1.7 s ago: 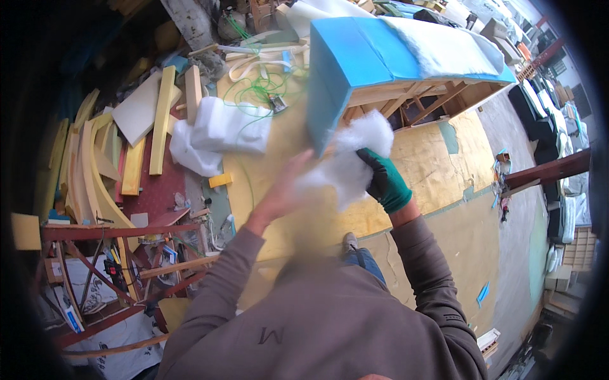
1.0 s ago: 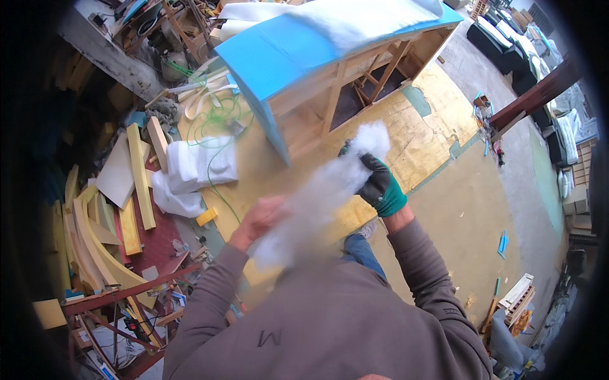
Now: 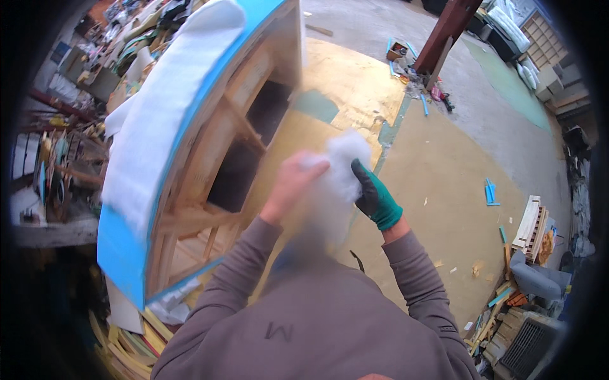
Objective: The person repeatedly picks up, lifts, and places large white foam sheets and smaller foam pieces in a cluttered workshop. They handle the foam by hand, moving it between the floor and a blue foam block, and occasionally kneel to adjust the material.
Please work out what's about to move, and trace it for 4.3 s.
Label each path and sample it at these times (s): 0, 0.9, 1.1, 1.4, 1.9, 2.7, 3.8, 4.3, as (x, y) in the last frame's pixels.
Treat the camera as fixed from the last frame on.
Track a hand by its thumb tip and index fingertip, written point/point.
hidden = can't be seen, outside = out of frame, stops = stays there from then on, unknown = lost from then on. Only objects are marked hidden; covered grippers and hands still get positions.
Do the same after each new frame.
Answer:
small white batting piece: (338, 176) (346, 9) outside outside outside (231, 1) (238, 2) outside
wide white batting sheet: (167, 114) (167, 114) (167, 114) (167, 114) (194, 81) (200, 29) outside outside
left hand: (323, 165)/(320, 157) (347, 6)/(346, 9) outside outside outside outside outside/(221, 1) outside
right hand: (352, 170)/(343, 158) (365, 14)/(356, 12) outside/(341, 4) outside outside outside (246, 4)/(238, 12) outside

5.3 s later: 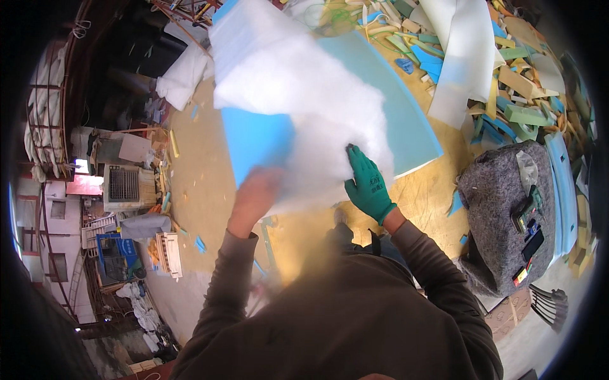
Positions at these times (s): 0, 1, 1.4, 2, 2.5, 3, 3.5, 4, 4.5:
small white batting piece: (322, 163) (339, 176) (332, 180) (322, 176) (321, 171) (313, 163) hidden hidden hidden
wide white batting sheet: (290, 81) (298, 74) (312, 80) (309, 81) (299, 87) (299, 77) (310, 109) (292, 118) (299, 114)
left hand: (278, 178)/(280, 169) (354, 162)/(358, 153) (349, 163)/(345, 166) (344, 174)/(349, 168) (324, 159)/(332, 146) (345, 108)/(368, 105) (281, 186)/(289, 172) (277, 204)/(270, 203) (341, 157)/(343, 156)
right hand: (352, 180)/(351, 149) (368, 125)/(364, 125) (387, 108)/(383, 104) (378, 151)/(373, 142) (355, 169)/(354, 163) (351, 180)/(352, 168) (345, 185)/(345, 159) (363, 190)/(353, 163) (391, 176)/(391, 156)

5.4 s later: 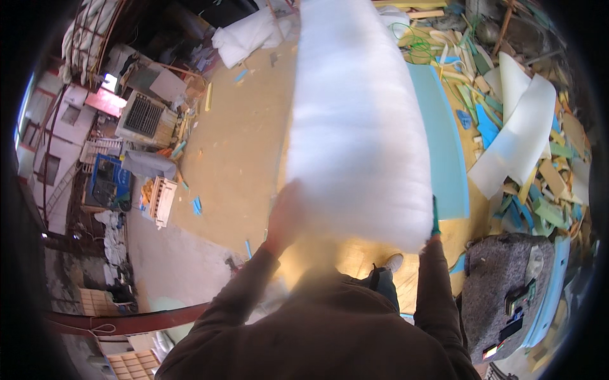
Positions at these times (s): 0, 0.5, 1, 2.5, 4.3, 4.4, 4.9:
wide white batting sheet: (354, 128) (397, 129) (347, 35) stops
long white batting sheet: hidden hidden hidden (376, 18) (376, 18) (376, 18) (380, 30)
left hand: (303, 206)/(298, 181) (310, 217)/(309, 206) (313, 217)/(314, 208) (244, 129)/(244, 130) (316, 19)/(315, 21) (331, 18)/(331, 20) (360, 29)/(359, 30)
right hand: (429, 195)/(419, 189) (469, 205)/(473, 195) (460, 183)/(483, 174) (302, 77)/(305, 74) (336, 11)/(339, 13) (338, 14)/(341, 18) (324, 29)/(323, 33)

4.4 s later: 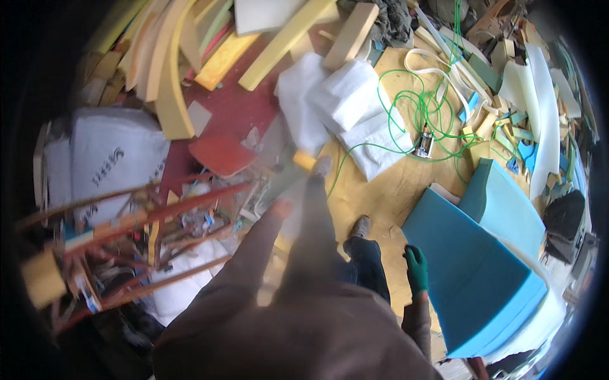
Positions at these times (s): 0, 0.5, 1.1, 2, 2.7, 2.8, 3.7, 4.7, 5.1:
long white batting sheet: (338, 109) (334, 120) (279, 28) (409, 26) (246, 1) outside (454, 269) (435, 209) (553, 147)
left hand: (294, 205)/(291, 203) (300, 146)/(294, 143) outside (382, 82)/(375, 61) unknown
right hand: (406, 253)/(405, 247) (370, 267)/(367, 266) (371, 194)/(388, 184) unknown

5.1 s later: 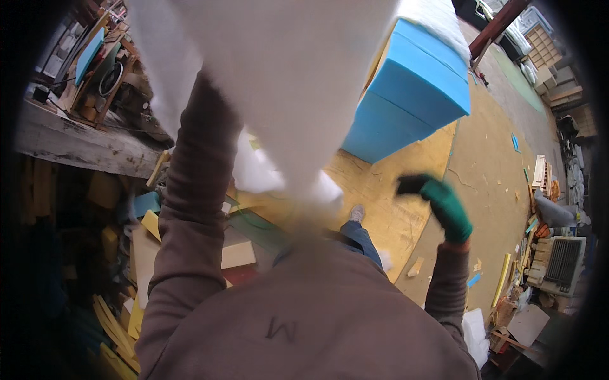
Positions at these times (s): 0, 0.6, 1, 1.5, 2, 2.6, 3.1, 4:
long white batting sheet: (285, 81) (343, 140) (404, 197) (396, 138) (310, 96) (357, 25) (404, 82) (406, 94)
left hand: (334, 104)/(354, 95) (311, 129)/(322, 119) (342, 187)/(343, 181) (238, 87)/(241, 82) outside outside outside outside
right hand: (419, 192)/(405, 181) (425, 106)/(420, 74) (529, 159)/(530, 137) (554, 205)/(556, 191) (442, 198)/(448, 176) (415, 168)/(411, 157) (427, 145)/(429, 143) (468, 133)/(467, 132)

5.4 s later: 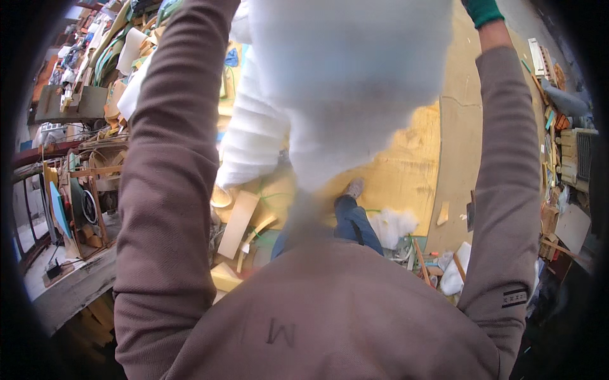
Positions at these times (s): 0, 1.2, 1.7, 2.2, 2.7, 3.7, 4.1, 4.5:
long white batting sheet: (338, 81) (311, 94) (311, 94) (303, 90) (295, 96) (374, 107) stops
left hand: outside (298, 158)/(290, 147) (299, 166)/(294, 159) (290, 136)/(289, 131) (297, 138)/(297, 135) (318, 133)/(310, 125) (320, 133)/(317, 130) (320, 136)/(318, 135)
right hand: outside (387, 159)/(390, 154) (359, 151)/(367, 145) (358, 132)/(359, 131) (358, 135)/(359, 131) (378, 137)/(378, 133) (381, 140)/(379, 136) (381, 145)/(378, 140)

